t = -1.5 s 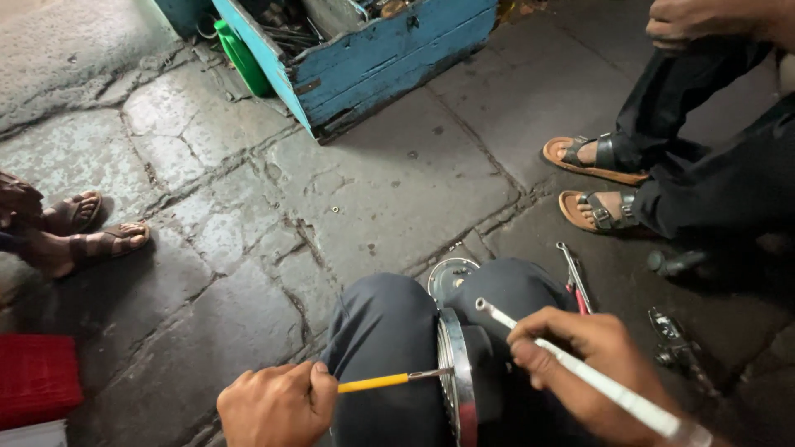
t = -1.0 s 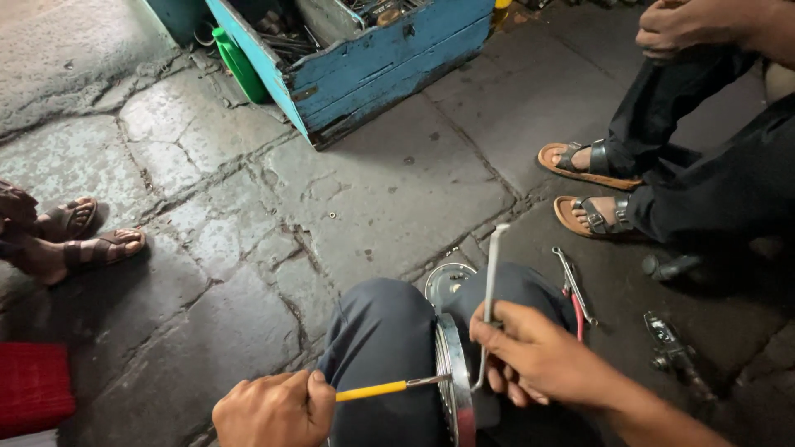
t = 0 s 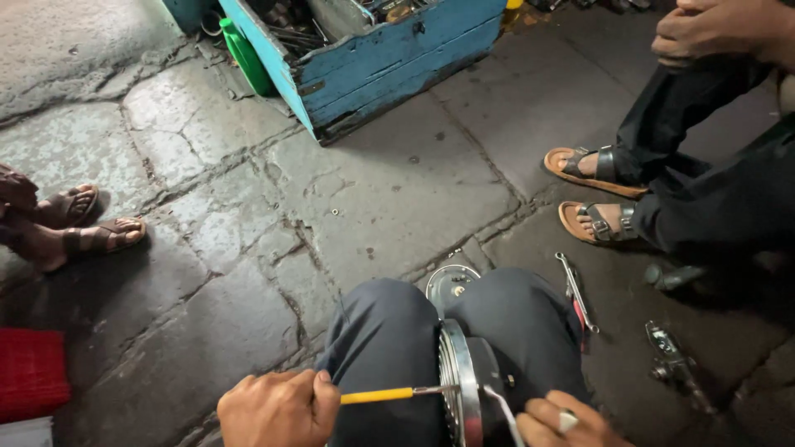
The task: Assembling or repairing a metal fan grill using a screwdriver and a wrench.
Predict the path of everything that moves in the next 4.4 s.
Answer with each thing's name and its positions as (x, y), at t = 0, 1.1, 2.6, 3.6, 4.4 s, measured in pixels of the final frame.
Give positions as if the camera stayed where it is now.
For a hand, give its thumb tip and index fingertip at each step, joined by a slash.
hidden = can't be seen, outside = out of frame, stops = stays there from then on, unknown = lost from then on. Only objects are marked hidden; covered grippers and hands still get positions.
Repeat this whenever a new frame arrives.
silver offset ring wrench: (513, 425) hidden (512, 386) (509, 386) (522, 369)

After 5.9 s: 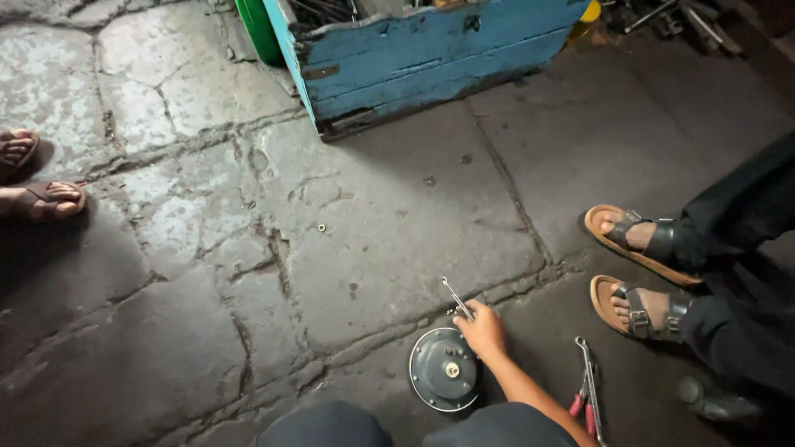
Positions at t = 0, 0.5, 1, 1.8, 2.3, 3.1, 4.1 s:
silver offset ring wrench: (462, 304) (611, 348) outside outside outside outside outside
right hand: (457, 316)/(464, 311) (546, 377)/(542, 386) outside outside outside outside outside

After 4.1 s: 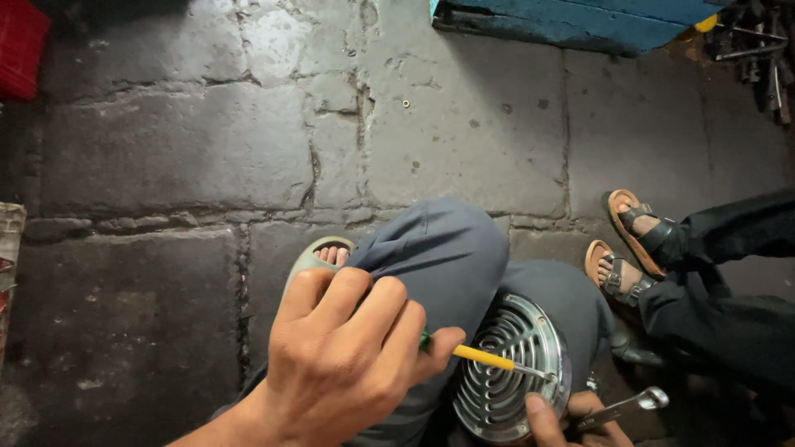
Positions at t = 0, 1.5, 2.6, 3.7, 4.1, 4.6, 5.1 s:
yellow screwdriver with green handle: (467, 353) (490, 383) (398, 334) (413, 337) (412, 350) (411, 336) (412, 336)
silver offset ring wrench: (602, 416) (589, 406) outside (594, 325) (597, 347) (514, 441) (643, 371)
round chrome grill assembly: (511, 369) (514, 366) (500, 385) stops
left hand: (452, 323)/(392, 334) (477, 347)/(402, 379) (385, 293)/(349, 311) (403, 290)/(356, 310) stops
right hand: (538, 401)/(547, 407) (531, 397)/(546, 404) (681, 439)/(594, 427) (586, 320)/(562, 364) (581, 347)/(555, 381) (493, 440)/(512, 439) (617, 375)/(588, 407)

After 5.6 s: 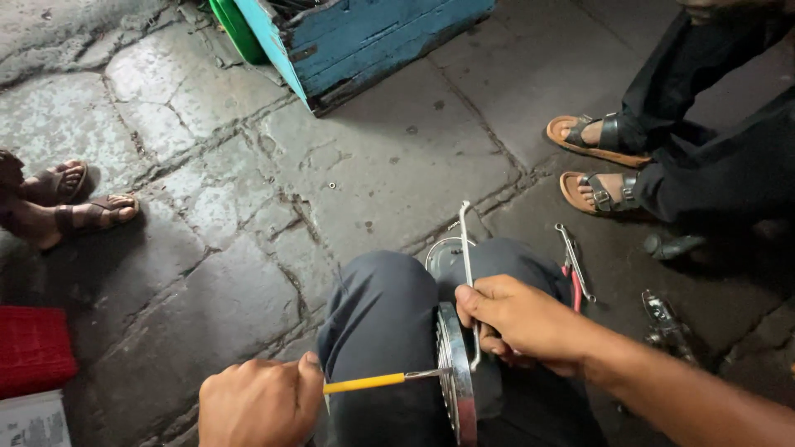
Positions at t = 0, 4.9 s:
yellow screwdriver with green handle: (348, 386) (322, 375)

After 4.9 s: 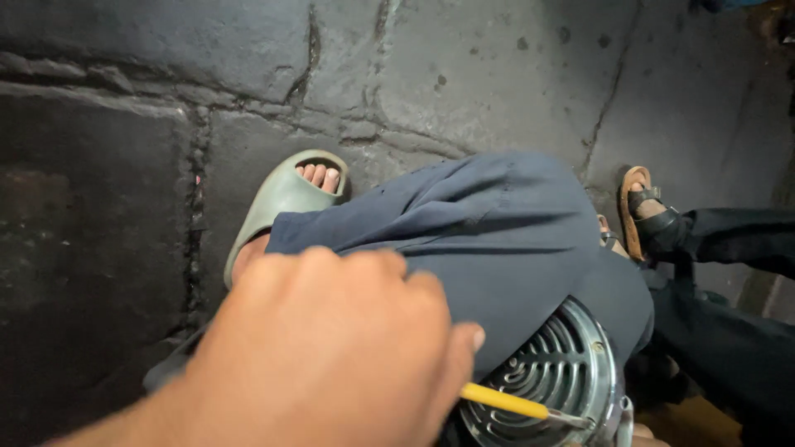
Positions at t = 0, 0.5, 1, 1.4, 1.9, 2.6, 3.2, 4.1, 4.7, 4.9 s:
yellow screwdriver with green handle: (482, 395) (497, 395) (444, 418) (470, 399) (469, 363) (449, 333) (449, 337) (439, 328) (435, 319) (431, 317)
silver offset ring wrench: hidden hidden hidden outside outside (696, 367) outside (672, 356) (658, 376) (680, 351)
left hand: (450, 348)/(376, 358) (425, 285)/(406, 345) outside/(356, 413) (427, 444)/(384, 369) (465, 325)/(394, 322) (446, 282)/(399, 280) (452, 284)/(393, 287) (442, 277)/(394, 278) (439, 272)/(386, 278) (433, 268)/(386, 271)

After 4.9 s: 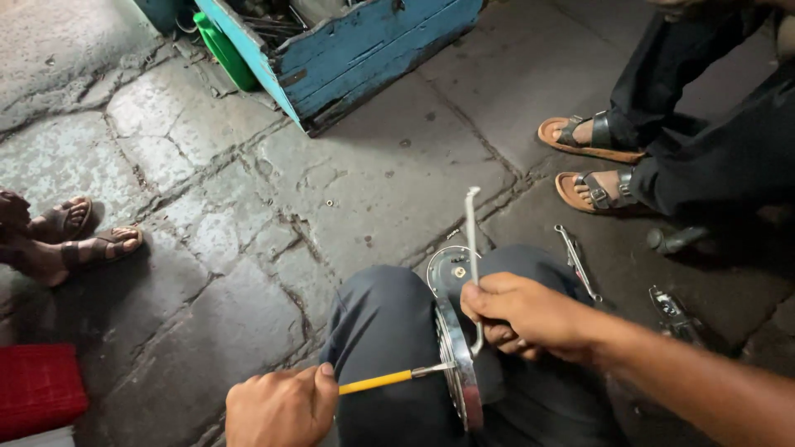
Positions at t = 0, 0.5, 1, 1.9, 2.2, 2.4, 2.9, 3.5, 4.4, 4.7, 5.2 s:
silver offset ring wrench: (475, 273) (478, 282) (569, 354) (497, 409) (574, 375) (498, 286) (463, 289) (519, 417) (497, 408) (564, 382) (468, 286)
right hand: (464, 290)/(488, 321) (466, 319)/(479, 338) (510, 397)/(523, 390) (504, 433)/(509, 415) (513, 379)/(525, 387) (486, 307)/(502, 337) (454, 301)/(473, 327) (514, 420)/(530, 420) (493, 425)/(498, 409) (512, 381)/(517, 379) (458, 301)/(479, 329)

